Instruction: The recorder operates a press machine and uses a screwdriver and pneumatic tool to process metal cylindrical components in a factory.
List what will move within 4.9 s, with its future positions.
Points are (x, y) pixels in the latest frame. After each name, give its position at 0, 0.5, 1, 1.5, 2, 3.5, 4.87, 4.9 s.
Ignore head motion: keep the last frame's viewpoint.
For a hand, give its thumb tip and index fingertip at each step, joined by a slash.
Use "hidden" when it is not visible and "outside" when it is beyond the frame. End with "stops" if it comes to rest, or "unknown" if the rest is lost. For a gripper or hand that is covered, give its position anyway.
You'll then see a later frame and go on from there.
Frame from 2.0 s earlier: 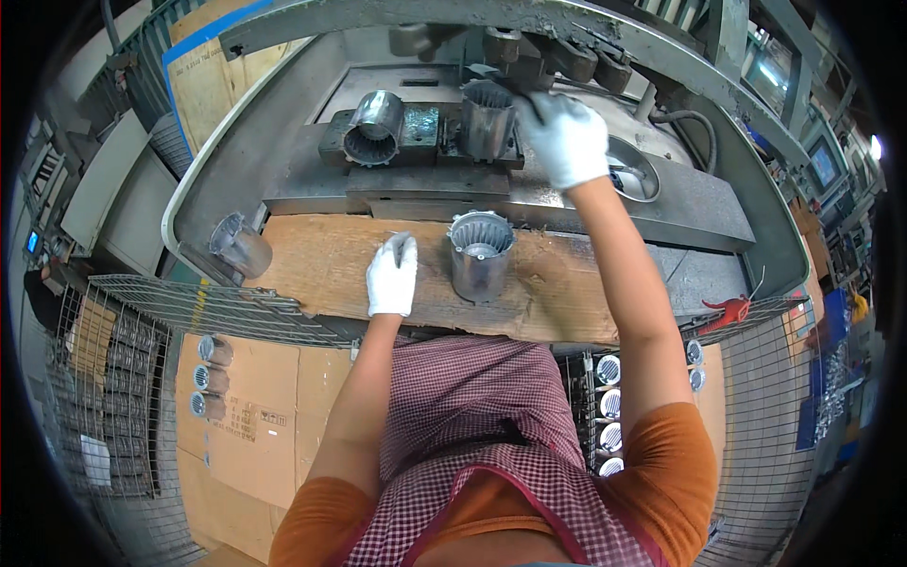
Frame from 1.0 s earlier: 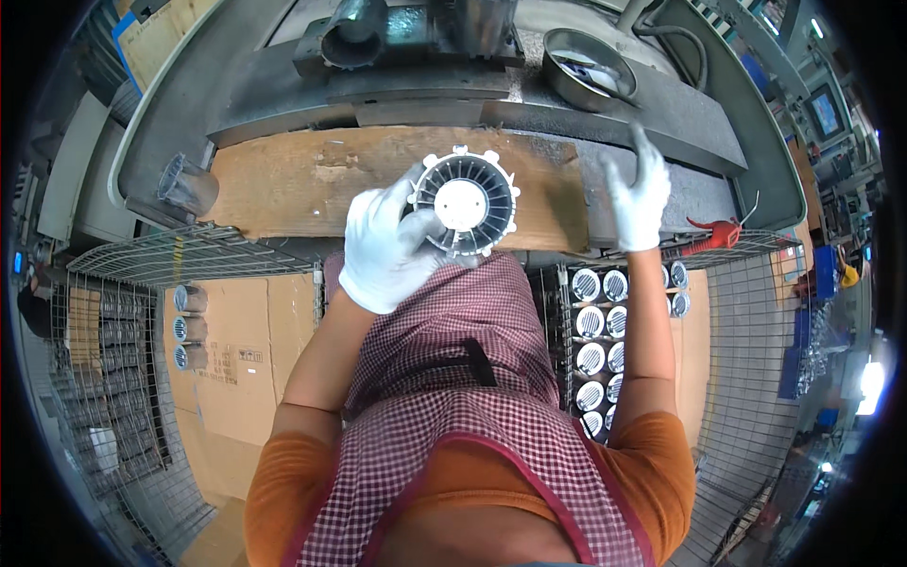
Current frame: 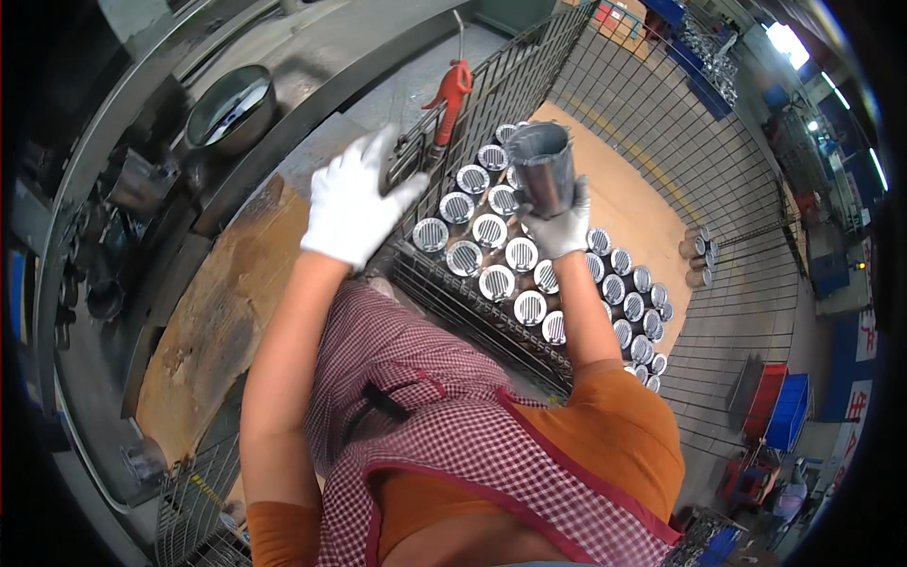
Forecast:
finned metal cylinder: (541, 167) (576, 173) (563, 182) hidden hidden hidden hidden hidden
finned metal cylinder: (145, 459) (145, 459) (145, 459) (145, 459) (148, 457) (156, 405) stops
finned metal cylinder: (254, 533) (254, 533) (254, 533) (254, 533) (254, 533) (254, 533) (281, 508) (279, 507)
finned metal cylinder: (275, 548) (275, 548) (275, 548) (275, 548) (275, 548) (275, 548) (301, 520) (299, 519)
left hand: (420, 182)/(384, 128) (426, 143)/(409, 131) (426, 147)/(415, 129) (430, 153)/(407, 133) (127, 439)/(125, 443) (223, 506)/(222, 522) (283, 526)/(279, 530) (281, 525)/(277, 528)
right hand: (587, 179)/(543, 168) (566, 169)/(599, 159) (563, 182)/(571, 189) (435, 106)/(432, 75) (374, 104)/(383, 104) (432, 125)/(464, 94) (427, 104)/(449, 76) (423, 105)/(446, 76)

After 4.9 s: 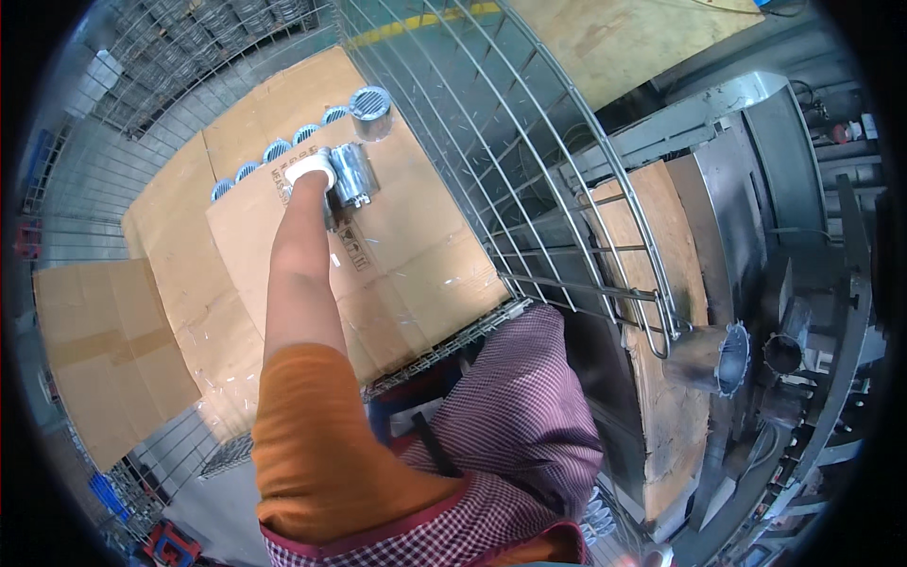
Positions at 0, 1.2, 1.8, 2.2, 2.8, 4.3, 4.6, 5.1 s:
finned metal cylinder: (351, 173) (758, 280) (679, 259) stops
finned metal cylinder: (326, 198) (720, 226) (693, 179) (687, 169) stops
left hand: (325, 164)/(319, 146) (784, 198)/(796, 209) (702, 188)/(725, 197) (722, 435)/(738, 418) (700, 401)/(721, 389) (697, 376)/(711, 356) (678, 360)/(689, 340) (675, 360)/(691, 340)
right hand: (664, 519)/(669, 531) (679, 518)/(667, 522) (678, 518)/(665, 523) (685, 515)/(677, 517) stops

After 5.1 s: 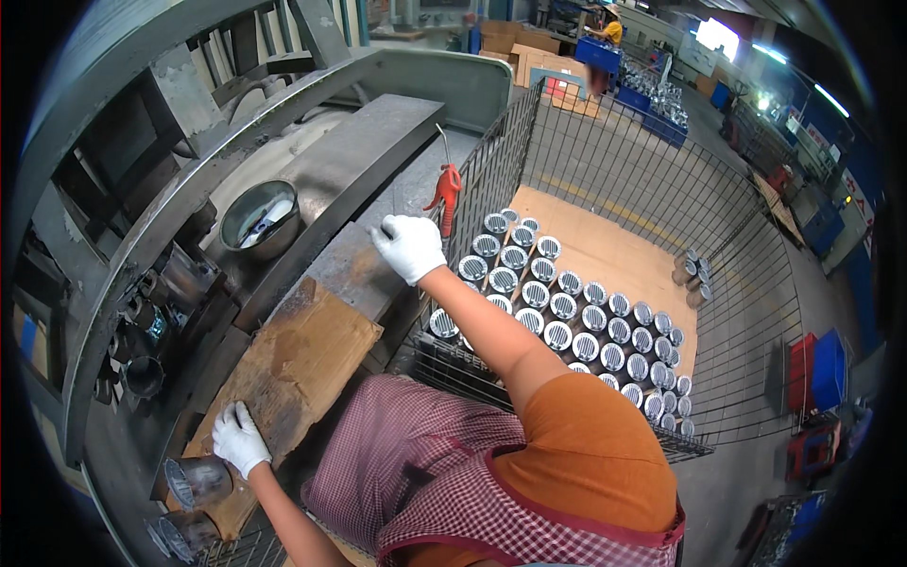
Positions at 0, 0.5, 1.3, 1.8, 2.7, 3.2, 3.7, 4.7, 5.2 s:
finned metal cylinder: (184, 279) (184, 279) (211, 314) (250, 396) (251, 395) (251, 395) (251, 395) (257, 362) (290, 347)
finned metal cylinder: (142, 371) (142, 371) (142, 371) (124, 399) (147, 333) stops
finned metal cylinder: (198, 481) (198, 481) (198, 481) (198, 481) (194, 483) (171, 462) (129, 396) (125, 406) (125, 406)
red air blow gun: (448, 190) (448, 190) (448, 190) (448, 190) (448, 190) (448, 190) (448, 190) (451, 175) (366, 343)
left hand: (242, 412)/(223, 402) (244, 410)/(232, 410) (219, 391)/(202, 392) (131, 375)/(138, 384) (133, 422)/(158, 454) (150, 468)/(151, 459) (139, 371)/(131, 380) (289, 361)/(230, 342) (317, 351)/(290, 318)
right hand: (373, 229)/(390, 236) (348, 230)/(353, 220) (184, 314)/(195, 294) (247, 410)/(237, 381) (185, 330)/(196, 309) (294, 252)/(303, 240) (393, 209)/(409, 209) (436, 179)/(447, 159) (372, 357)/(369, 333)

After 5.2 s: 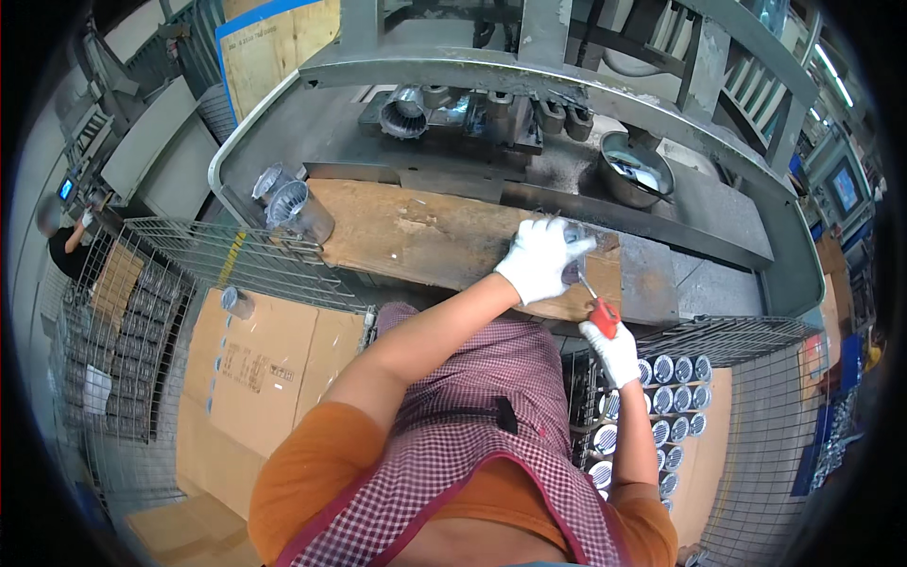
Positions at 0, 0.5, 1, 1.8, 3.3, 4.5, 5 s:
finned metal cylinder: (565, 252) (566, 254) (563, 259) (539, 238) (508, 238) (514, 233) (554, 299)
thin dark-handled tool: (643, 183) (643, 183) (643, 183) (643, 183) (604, 120) (645, 182) (645, 182)
red air blow gun: (604, 319) (604, 310) (601, 319) (651, 303) (735, 318) stops
left hand: (571, 277)/(589, 241) (569, 276)/(580, 244) (567, 280)/(580, 251) (550, 266)/(549, 223) (444, 215)/(431, 198) (510, 273)/(488, 241) (537, 348)/(524, 302)
right hand: (585, 327)/(596, 313) (583, 320)/(595, 310) (582, 329)/(591, 313) (628, 308)/(636, 307) (621, 147)/(625, 134) (658, 204)/(681, 183) (602, 296)/(609, 273)

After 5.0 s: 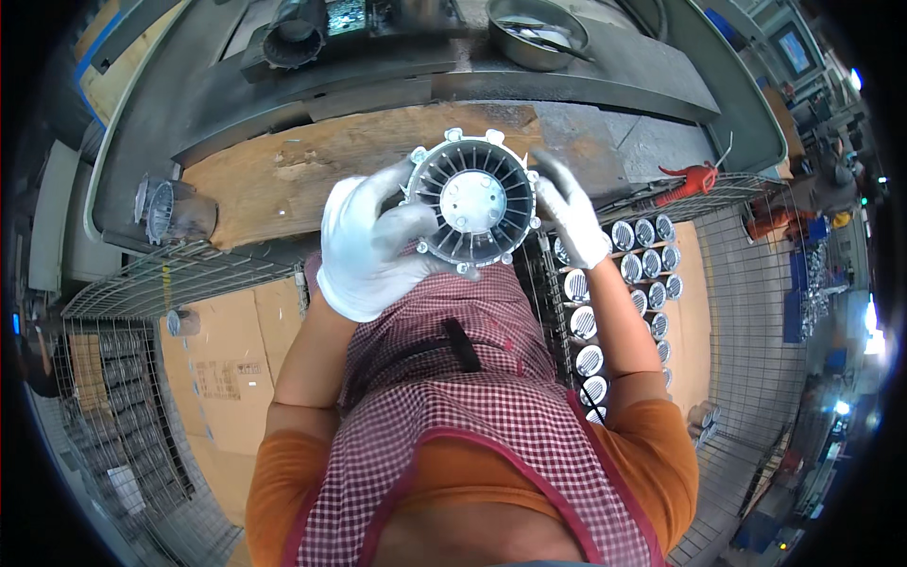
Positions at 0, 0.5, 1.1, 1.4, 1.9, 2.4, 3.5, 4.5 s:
finned metal cylinder: (472, 203) (577, 238) (693, 297) (675, 318) stops
left hand: (465, 272)/(428, 224) (544, 287)/(566, 211) (648, 186)/(625, 164) (630, 183)/(619, 163) (633, 182)/(617, 163) (591, 205)/(587, 177) (216, 214)/(201, 208) (190, 317)/(187, 330)
right hand: (532, 182)/(535, 152) (647, 230)/(577, 190) (697, 295)/(705, 311) (680, 306)/(694, 320) (674, 282)/(679, 285) (638, 146)/(638, 145) (642, 172)/(659, 170) (649, 179)/(682, 180)

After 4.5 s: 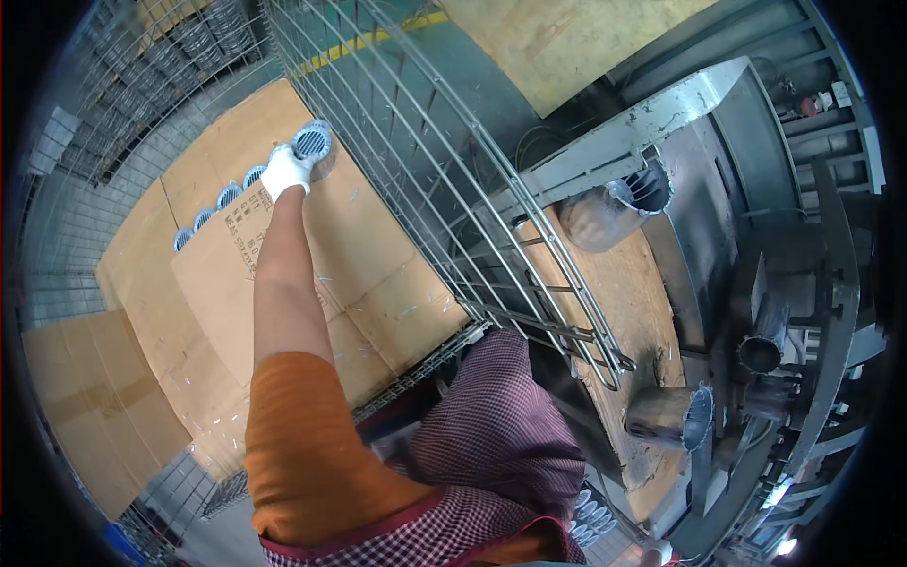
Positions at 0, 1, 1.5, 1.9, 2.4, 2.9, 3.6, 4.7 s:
finned metal cylinder: (312, 146) (364, 329) (556, 331) (621, 249) (657, 333) (672, 323) stops
left hand: (318, 155)/(296, 153) (353, 309)/(338, 312) (528, 313)/(556, 266) (671, 225)/(634, 174) (717, 306)/(706, 256) (682, 400)/(693, 386) (708, 365)/(721, 329) (700, 367)/(703, 333)
right hand: (654, 519)/(660, 534) (651, 517)/(656, 525) (683, 516)/(686, 512) (680, 508)/(673, 507) stops

